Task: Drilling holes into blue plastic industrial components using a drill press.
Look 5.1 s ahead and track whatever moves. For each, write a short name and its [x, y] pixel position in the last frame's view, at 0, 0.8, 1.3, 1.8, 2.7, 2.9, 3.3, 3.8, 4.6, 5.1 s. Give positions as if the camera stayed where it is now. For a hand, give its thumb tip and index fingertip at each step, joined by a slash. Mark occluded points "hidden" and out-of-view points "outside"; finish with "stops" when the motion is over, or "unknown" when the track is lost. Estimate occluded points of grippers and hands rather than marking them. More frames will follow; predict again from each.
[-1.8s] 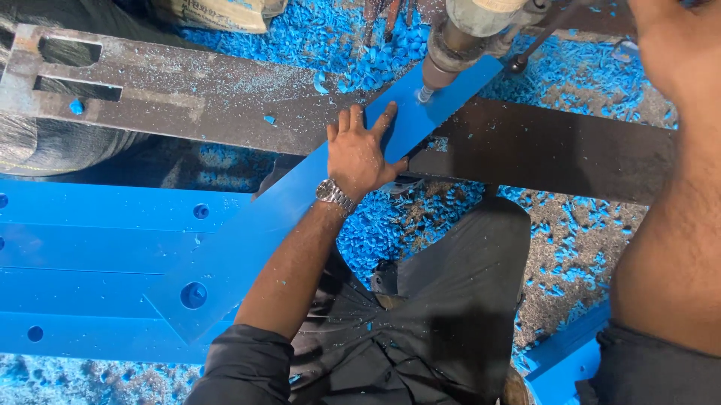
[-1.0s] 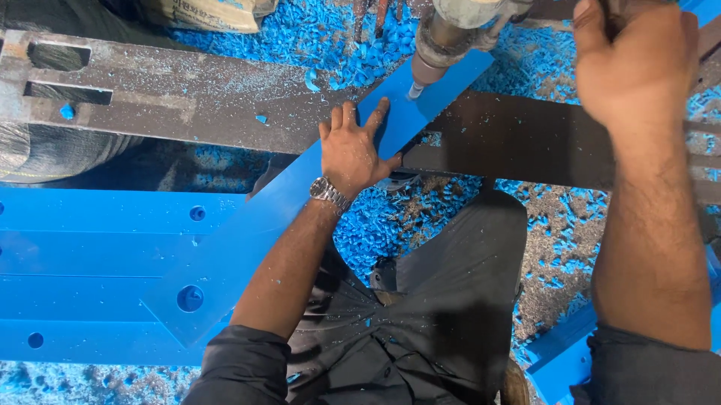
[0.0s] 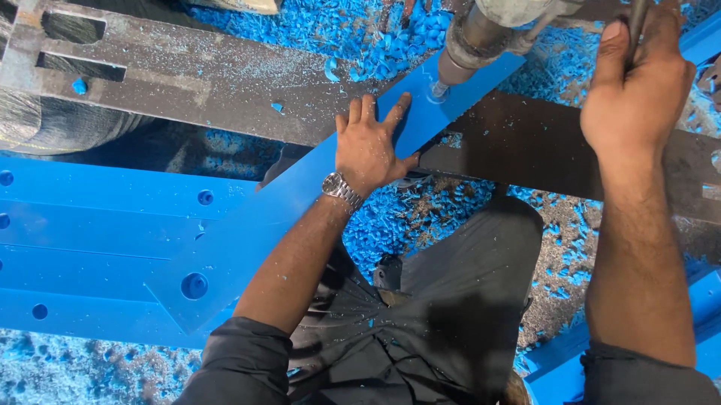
blue plastic plank with counterbored holes: [337, 177] [335, 178] [334, 172] [333, 173] [329, 170] [325, 163] [326, 173] [321, 164] [323, 158] [323, 155]
metal drill press feed handle: [636, 25] [627, 29] [626, 32] [625, 35] [631, 29] [626, 31] [626, 35] [616, 40] [616, 39] [620, 35]
left hand: [415, 162]/[407, 92] [415, 161]/[407, 94] [413, 159]/[405, 92] [415, 159]/[369, 92] [411, 162]/[368, 101] [410, 161]/[367, 90] [408, 161]/[366, 87] [402, 161]/[361, 96] [408, 155]/[354, 87] [401, 161]/[356, 98]
right hand: [616, 45]/[640, 8] [615, 37]/[624, 22] [609, 31]/[615, 18] [609, 36]/[630, 5] [608, 35]/outside [603, 55]/[631, 16] [606, 53]/[648, 18] [584, 48]/[574, 71] [587, 37]/[576, 69] [592, 38]/[572, 75]

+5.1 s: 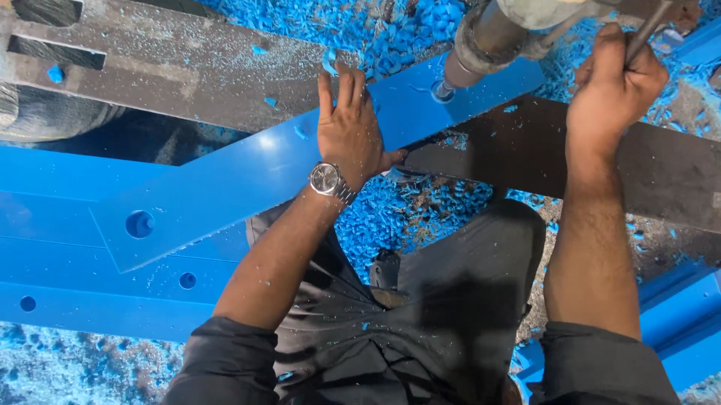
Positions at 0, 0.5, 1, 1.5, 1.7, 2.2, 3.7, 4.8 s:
blue plastic plank with counterbored holes: [318, 152] [318, 149] [319, 144] [319, 144] [316, 145] [320, 144] [315, 134] [313, 134]
metal drill press feed handle: [644, 34] [641, 37] [645, 34] [643, 38] [635, 45] [638, 36] [633, 33] [640, 46]
right hand: [614, 35]/[588, 74] [614, 32]/[590, 75] [618, 30]/[593, 55] [622, 27]/[590, 63] [615, 34]/[589, 62] [614, 34]/[589, 60] [613, 15]/[594, 29] [618, 69]/[638, 40]

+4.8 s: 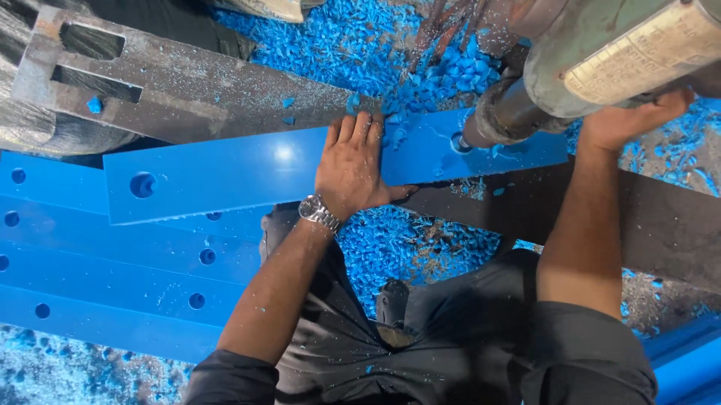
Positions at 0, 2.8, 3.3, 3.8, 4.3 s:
blue plastic plank with counterbored holes: [336, 161] [345, 259] [338, 305] [349, 299] [351, 315]
metal drill press feed handle: [676, 90] [681, 119] [642, 151] [642, 151] hidden
left hand: [410, 195]/[375, 118] [418, 298]/[397, 217] [422, 341]/[402, 266] [417, 269]/[399, 240] [417, 284]/[398, 266]
right hand: [650, 110]/[673, 81] outside [564, 292]/[576, 278] [423, 251]/[443, 223] [465, 305]/[476, 293]

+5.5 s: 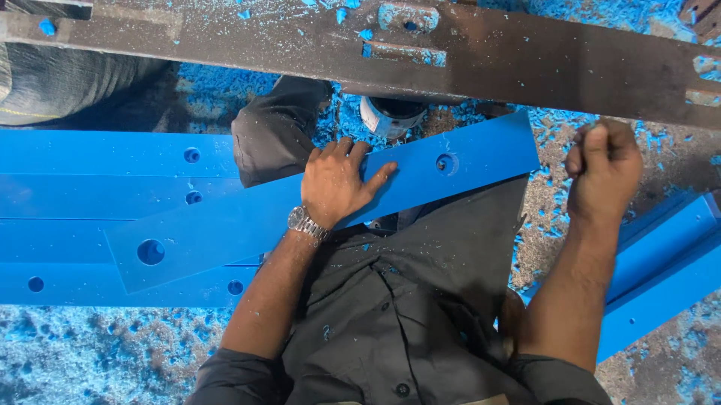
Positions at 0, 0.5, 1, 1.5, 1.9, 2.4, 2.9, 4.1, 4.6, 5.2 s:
blue plastic plank with counterbored holes: [324, 200] [326, 199] [326, 201] [322, 205] [321, 207] [299, 222] [122, 343] [166, 283] [160, 279] hidden
left hand: [392, 165]/[360, 160] [376, 139]/[353, 130] [375, 142]/[353, 141] [373, 148]/[355, 138] [241, 234]/[208, 206] [137, 277]/[154, 262] [127, 319]/[118, 316] [139, 298]/[135, 309] [169, 280]/[150, 303] [293, 237]/[293, 232]
right hand: [581, 130]/[575, 136] [453, 167]/[460, 150] [444, 159]/[450, 155] [498, 140]/[513, 128] [517, 133]/[538, 119] [491, 132]/[499, 129] [270, 323]/[286, 310] [298, 292]/[307, 292] [297, 291]/[305, 292] [401, 271]/[403, 263]

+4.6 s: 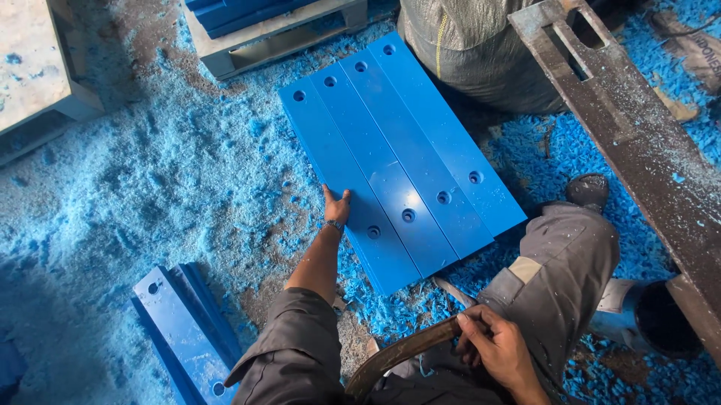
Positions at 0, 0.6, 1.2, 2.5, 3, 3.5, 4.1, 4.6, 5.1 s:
blue plastic plank with counterbored holes: [346, 183] hidden hidden hidden hidden hidden [656, 240] stops
blue plastic plank with small holes: outside outside outside outside outside outside outside [676, 314] [585, 272]
left hand: [347, 190]/[320, 185] [576, 316]/[579, 313] outside outside outside outside [478, 236]/[477, 219] [462, 130]/[443, 131] outside/[713, 300]
right hand: [462, 320]/[458, 325] outside outside outside outside outside outside outside/[686, 400] outside/[656, 395]

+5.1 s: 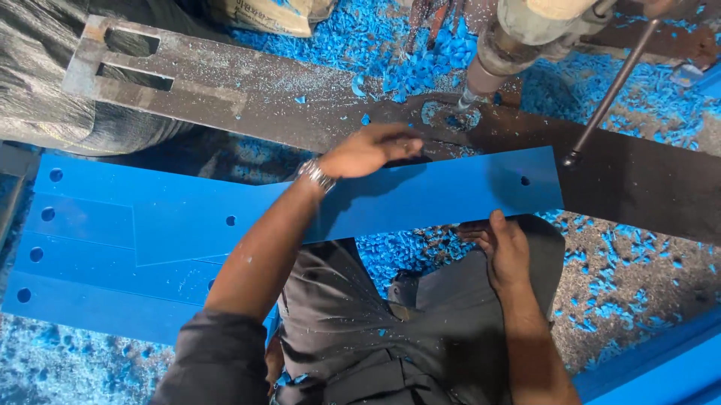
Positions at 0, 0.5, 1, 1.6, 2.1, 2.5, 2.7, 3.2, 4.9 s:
blue plastic plank with small holes: [349, 206] [347, 206] [325, 219] [328, 219] [327, 213] [317, 223] [319, 219] [312, 218] [313, 211]
metal drill press feed handle: [620, 79] [620, 79] [620, 79] [622, 79] [630, 74] [636, 77] [637, 75] [645, 73] hidden
left hand: [416, 147]/[419, 142] [365, 90]/[362, 73] [383, 249]/[398, 185] [382, 247]/[393, 183] [385, 232]/[391, 168] [374, 221]/[371, 158] [395, 209]/[384, 143] [449, 176]/[442, 102] [443, 170]/[430, 97]
right hand: [500, 213]/[479, 217] [497, 214]/[471, 220] [484, 251]/[477, 255] [648, 12]/outside [598, 88]/[586, 118] [606, 90]/[590, 113] [608, 88]/[592, 113] [617, 87]/[598, 107] unknown

